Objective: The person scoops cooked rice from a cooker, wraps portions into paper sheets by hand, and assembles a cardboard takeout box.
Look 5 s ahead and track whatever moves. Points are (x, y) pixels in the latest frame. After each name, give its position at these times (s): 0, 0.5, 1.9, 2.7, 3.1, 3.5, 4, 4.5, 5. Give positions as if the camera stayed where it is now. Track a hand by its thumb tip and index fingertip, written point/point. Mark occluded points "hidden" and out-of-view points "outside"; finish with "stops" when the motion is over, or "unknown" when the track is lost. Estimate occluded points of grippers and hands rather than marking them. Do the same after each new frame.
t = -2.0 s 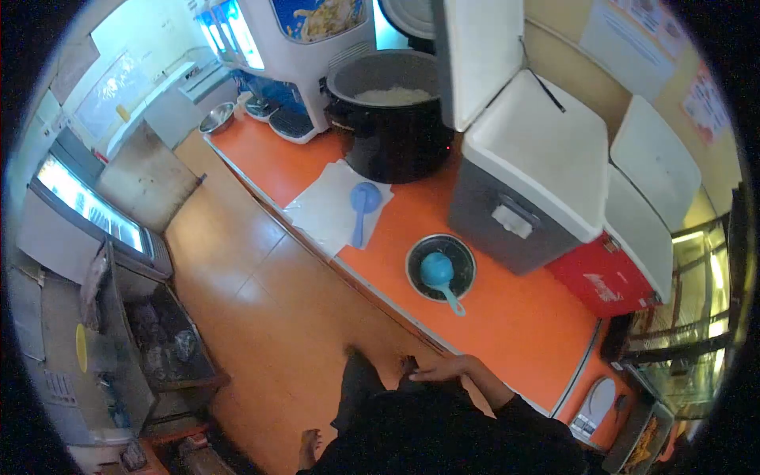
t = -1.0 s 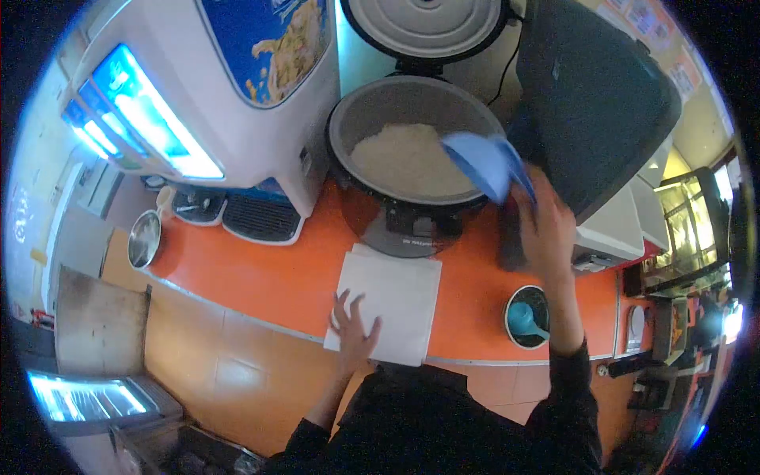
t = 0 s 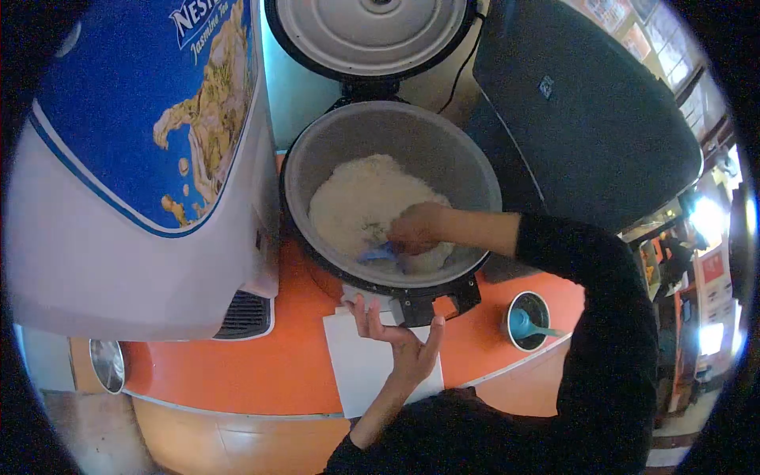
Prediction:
blue plastic rice scoop: (382, 253) (364, 199) (434, 383) (378, 368) (377, 363) (457, 328) stops
white paper rice wrapper: (366, 370) (366, 370) (366, 370) (366, 370) (366, 370) (393, 371) (402, 383) (400, 382) (385, 369)
left hand: (439, 317)/(372, 302) (443, 317)/(376, 304) (368, 389)/(349, 340) (376, 392)/(350, 337) (378, 394)/(350, 338) (386, 412)/(375, 398) (383, 402)/(382, 402) (383, 403)/(380, 402) (347, 385)/(343, 379)
right hand: (409, 248)/(407, 239) (388, 201)/(386, 192) (453, 402)/(446, 399) (379, 371)/(386, 346) (379, 367)/(387, 347) (460, 339)/(474, 327) (406, 399)/(405, 395) (407, 403)/(407, 396) (424, 361)/(421, 355)

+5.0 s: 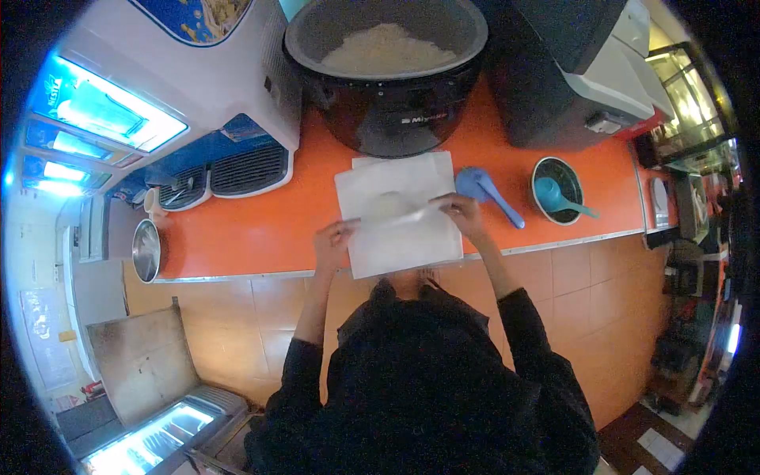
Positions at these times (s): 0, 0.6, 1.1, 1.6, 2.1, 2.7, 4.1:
white paper rice wrapper: (389, 208) (384, 201) (383, 189) (403, 190) (400, 204) (390, 199) (349, 234)
left hand: (355, 231)/(352, 226) (345, 235)/(350, 243) (355, 201)/(359, 187) (394, 200)/(396, 192) (391, 238)/(387, 218) (369, 206)/(368, 191) (336, 217)/(344, 213)
right hand: (438, 213)/(434, 205) (409, 224)/(401, 200) (397, 232)/(382, 204) (402, 230)/(391, 210) (415, 225)/(412, 214) (409, 188)/(404, 172) (357, 232)/(347, 209)

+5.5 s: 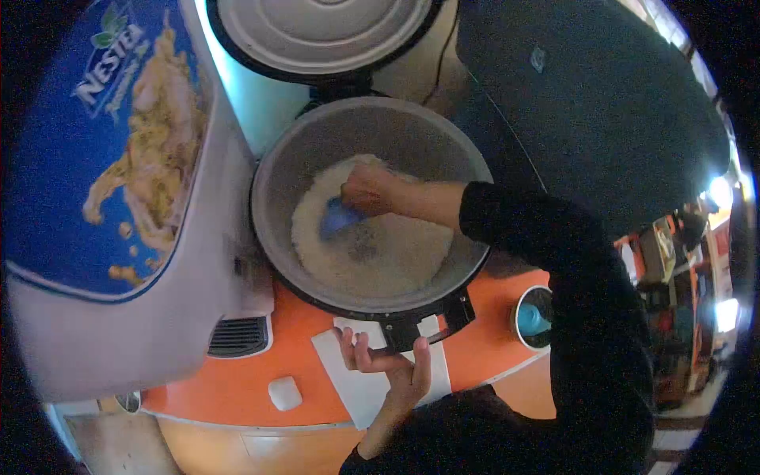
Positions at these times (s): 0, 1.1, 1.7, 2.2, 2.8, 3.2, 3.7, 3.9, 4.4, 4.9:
blue plastic rice scoop: (342, 215) (340, 217) (394, 268) (465, 252) (397, 356) (379, 370) (383, 365) (384, 366) (465, 335) (469, 339)
white paper rice wrapper: (362, 386) (362, 386) (362, 386) (362, 386) (362, 386) (362, 386) (362, 386) (362, 386) (389, 381) (395, 387)
left hand: (423, 336)/(368, 328) (423, 340)/(376, 337) (424, 339)/(376, 335) (379, 385)/(351, 352) (378, 402)/(357, 349) (383, 391)/(356, 347) (387, 393)/(356, 346) (388, 394)/(358, 344) (386, 412)/(380, 406) (372, 415)/(371, 407)
right hand: (363, 200)/(365, 198) (364, 206)/(365, 201) (430, 256)/(438, 243) (504, 294)/(497, 284) (417, 374)/(417, 351) (374, 381)/(384, 355) (379, 379)/(386, 358) (385, 376)/(393, 354) (466, 347)/(481, 330) (435, 390)/(425, 383)

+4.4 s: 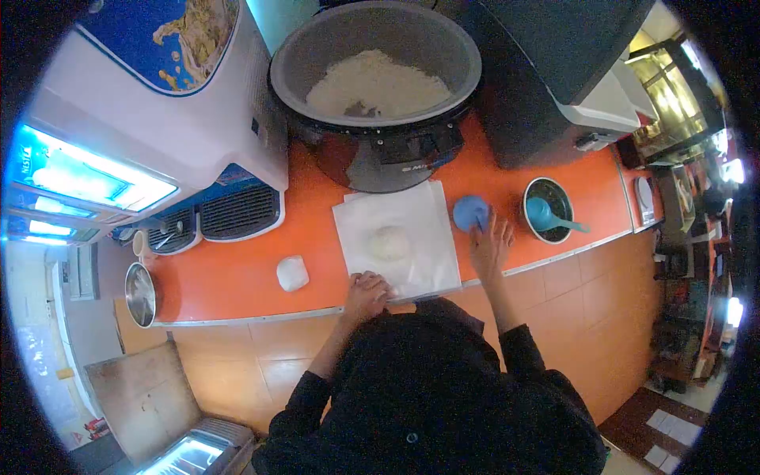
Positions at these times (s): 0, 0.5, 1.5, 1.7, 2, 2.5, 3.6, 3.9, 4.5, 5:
white paper rice wrapper: (392, 243) (399, 244) (387, 230) (386, 223) (388, 227) (397, 228) (385, 230) (387, 239) (364, 249) (347, 272)
left hand: (391, 296)/(386, 289) (376, 294)/(376, 285) (347, 257)/(352, 253) (354, 227)/(355, 217) (364, 240)/(371, 225) (382, 256)/(398, 242) (363, 238)/(362, 226) (377, 260)/(366, 243) (366, 245)/(359, 234) (348, 255)/(352, 246)
right hand: (473, 225)/(487, 207) (442, 273)/(432, 262) (395, 264)/(382, 239) (393, 264)/(380, 240) (401, 266)/(384, 245) (404, 266)/(391, 252) (404, 232)/(398, 221) (408, 248)/(405, 230) (390, 252)/(369, 240) (375, 268)/(354, 256)

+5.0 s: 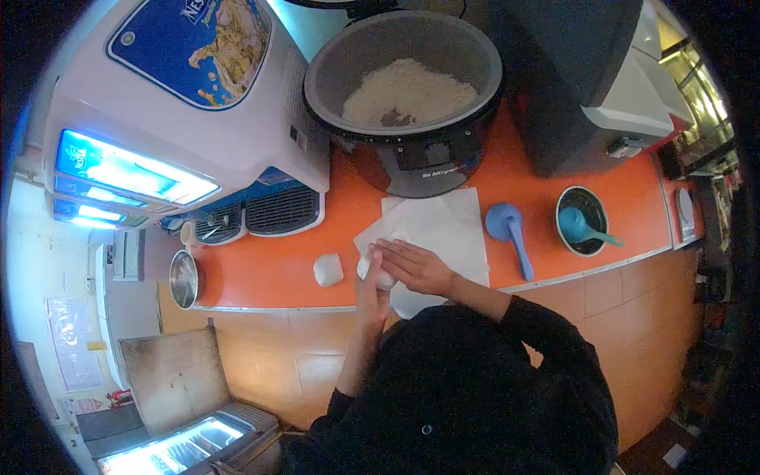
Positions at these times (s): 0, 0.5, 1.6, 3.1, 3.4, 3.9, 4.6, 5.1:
blue plastic rice scoop: (508, 230) (508, 230) (398, 76) (385, 100) (403, 137) (414, 120) (396, 138) (406, 124)
white paper rice wrapper: (375, 271) (375, 278) (345, 271) stops
left hand: (374, 255)/(381, 246) (362, 261)/(370, 248) (428, 269)/(420, 224) (423, 172)/(424, 167) (426, 190)/(423, 184) (426, 184)/(408, 172) (417, 177)/(400, 173) (418, 177)/(404, 176)
right hand: (399, 269)/(379, 256) (388, 277)/(372, 255) (407, 63)/(409, 60) (401, 87)/(394, 78) (418, 124)/(415, 120) (432, 102)/(430, 99) (420, 124)/(412, 120) (428, 112)/(427, 103)

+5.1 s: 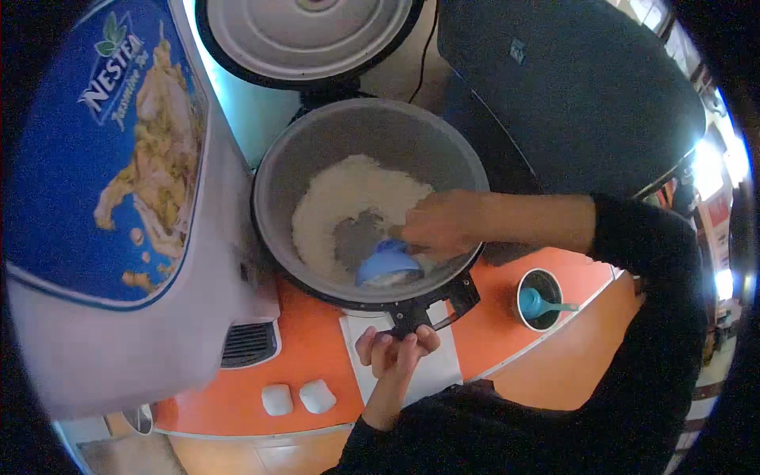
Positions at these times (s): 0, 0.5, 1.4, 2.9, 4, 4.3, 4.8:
blue plastic rice scoop: (389, 262) (498, 254) (401, 364) (476, 327) stops
left hand: (416, 331)/(408, 338) (401, 366)/(388, 349) unknown
right hand: (419, 252)/(412, 235) (527, 282)/(510, 273) (416, 370)/(410, 349) (424, 389)/(426, 380) (449, 353)/(447, 349) (442, 334)/(446, 332) (426, 382)/(413, 365)

